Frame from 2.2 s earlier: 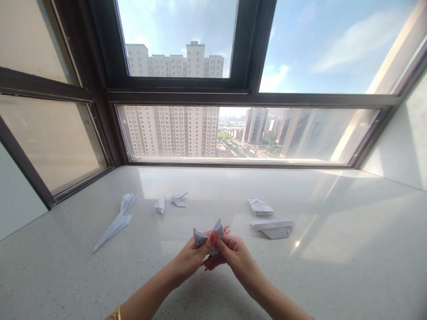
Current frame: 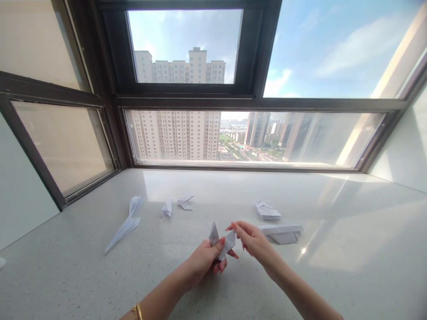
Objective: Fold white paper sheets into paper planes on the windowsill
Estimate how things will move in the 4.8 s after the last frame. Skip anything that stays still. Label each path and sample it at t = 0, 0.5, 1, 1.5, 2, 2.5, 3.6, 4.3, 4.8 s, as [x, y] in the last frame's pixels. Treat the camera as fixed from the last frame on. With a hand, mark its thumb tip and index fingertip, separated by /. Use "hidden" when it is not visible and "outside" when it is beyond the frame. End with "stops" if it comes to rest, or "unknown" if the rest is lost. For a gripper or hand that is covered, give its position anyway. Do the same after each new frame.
white butterfly-shaped folded papers: [222, 242] [224, 258] [227, 282] [218, 238] [221, 234] [222, 234] [221, 230] [215, 229] [217, 230]
white butterfly-shaped folded paper: [185, 203] [185, 202] [193, 197] [235, 214] [220, 227] [221, 228] [222, 229] [218, 228] [218, 230]
right hand: [233, 221]/[235, 230] [191, 214]/[188, 208] [196, 198]/[195, 200] [244, 223]/[236, 214] [227, 236]/[225, 223] [227, 235]/[225, 223] [223, 241]/[221, 231] [228, 242]/[224, 225] [233, 230]/[230, 230]

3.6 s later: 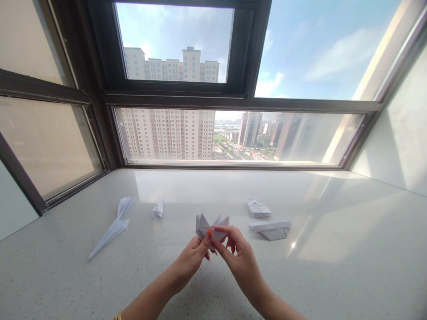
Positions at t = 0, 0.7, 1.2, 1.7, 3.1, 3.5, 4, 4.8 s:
left hand: [212, 234]/[219, 245] [208, 228]/[216, 233] [211, 229]/[221, 237] [212, 230]/[219, 244] [214, 233]/[214, 254] [216, 237]/[227, 250] [213, 232]/[225, 242] [213, 233]/[218, 251]
right hand: [214, 241]/[212, 231] [219, 242]/[215, 224] [224, 230]/[222, 229] [226, 230]/[224, 221] [220, 233]/[219, 245] [220, 232]/[223, 246] [218, 234]/[215, 237] [217, 234]/[215, 241]

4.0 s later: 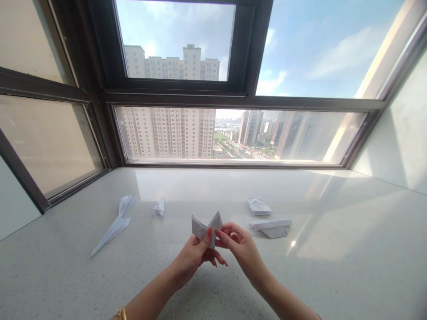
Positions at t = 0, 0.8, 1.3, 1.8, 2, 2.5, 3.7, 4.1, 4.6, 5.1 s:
white butterfly-shaped folded papers: [207, 231] [210, 231] [241, 250] [293, 268] [291, 265] [293, 263] [291, 255] [290, 252] [281, 254] [281, 254]
white butterfly-shaped folded paper: [207, 230] [209, 229] [241, 246] [289, 259] [287, 257] [289, 255] [289, 253] [289, 252] [293, 251] [293, 251]
left hand: [213, 230]/[226, 240] [214, 231]/[218, 249] [213, 230]/[222, 248] [215, 232]/[220, 253] [214, 229]/[219, 250] [210, 226]/[218, 243] [207, 225]/[214, 244] [210, 228]/[216, 248] [204, 220]/[212, 238] [189, 211]/[196, 224]
right hand: [218, 232]/[215, 235] [217, 232]/[216, 239] [246, 242]/[251, 250] [287, 253]/[304, 264] [285, 252]/[302, 262] [289, 253]/[294, 246] [289, 251]/[293, 241] [290, 250]/[294, 242] unknown

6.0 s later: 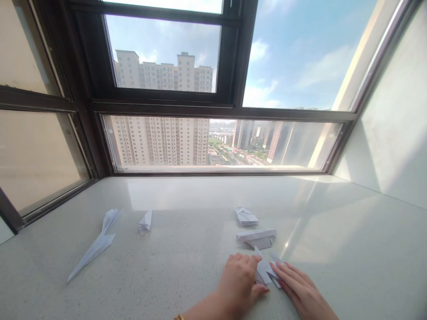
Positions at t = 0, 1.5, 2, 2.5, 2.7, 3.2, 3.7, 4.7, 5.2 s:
white butterfly-shaped folded papers: [262, 269] [281, 271] [281, 267] [274, 270] [273, 270] [270, 266] [274, 267] [283, 271] [283, 273]
white butterfly-shaped folded paper: [276, 271] [281, 268] [281, 265] [277, 269] [276, 269] [273, 264] [277, 265] [283, 266] [284, 267]
left hand: [271, 295]/[263, 261] [290, 299]/[279, 277] [291, 300]/[281, 281] [287, 301]/[283, 288] [288, 304]/[283, 289] [286, 310]/[281, 286] [282, 303]/[280, 275] [282, 282]/[285, 268] [279, 277]/[283, 263]

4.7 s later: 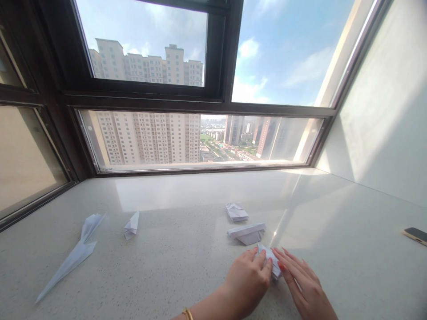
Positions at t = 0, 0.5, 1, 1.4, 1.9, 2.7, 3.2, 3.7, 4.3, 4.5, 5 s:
white paper plane: [131, 226] [131, 226] [131, 226] [131, 226] [129, 219] [193, 256] [193, 258] [190, 269] [194, 258] [194, 257] [201, 256]
long white paper plane: [70, 265] [70, 265] [70, 265] [70, 265] [70, 265] [70, 265] [83, 250] [147, 235] [172, 255] [173, 261] [179, 257]
left hand: [270, 274]/[272, 260] [267, 269]/[271, 255] [243, 281]/[254, 263] [151, 232]/[159, 221] [131, 227]/[135, 213] [183, 260]/[188, 249] [84, 248]/[79, 239] [146, 232]/[148, 227] [175, 249]/[177, 238] [179, 256]/[179, 236] [187, 269]/[192, 245]
right hand: [279, 273]/[271, 255] [281, 271]/[272, 254] [285, 272]/[277, 249] [224, 281]/[214, 259] [188, 270]/[177, 257] [197, 247]/[193, 253] [200, 248]/[195, 252] [191, 259]/[196, 238] [195, 252]/[191, 250] [196, 255]/[191, 255] [200, 243]/[195, 248]

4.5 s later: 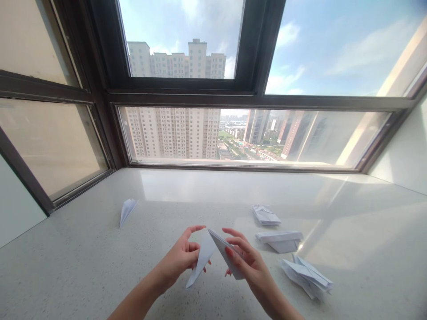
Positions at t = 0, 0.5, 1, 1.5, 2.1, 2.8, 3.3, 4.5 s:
white paper plane: [228, 255] [232, 255] [226, 252] [221, 258] [219, 254] [217, 250] [215, 253] [213, 256]
long white paper plane: [203, 254] [209, 252] [211, 255] [217, 257] [218, 253] [217, 248] [215, 251] [213, 253]
white paper plane: [127, 211] [127, 211] [127, 211] [127, 211] [127, 211] [127, 211] [129, 209] [160, 202]
left hand: [208, 250]/[205, 230] [217, 265]/[220, 242] [210, 245]/[220, 245] [222, 267]/[227, 249] [212, 246]/[224, 244] [152, 215]/[151, 208] [131, 220]/[135, 218] [157, 210]/[155, 210]
right hand: [227, 253]/[221, 252] [230, 242]/[223, 245] [228, 249]/[225, 248] [221, 256]/[220, 260] [222, 256]/[227, 240] [225, 251]/[225, 262] [221, 253]/[223, 263] [219, 255]/[220, 264]

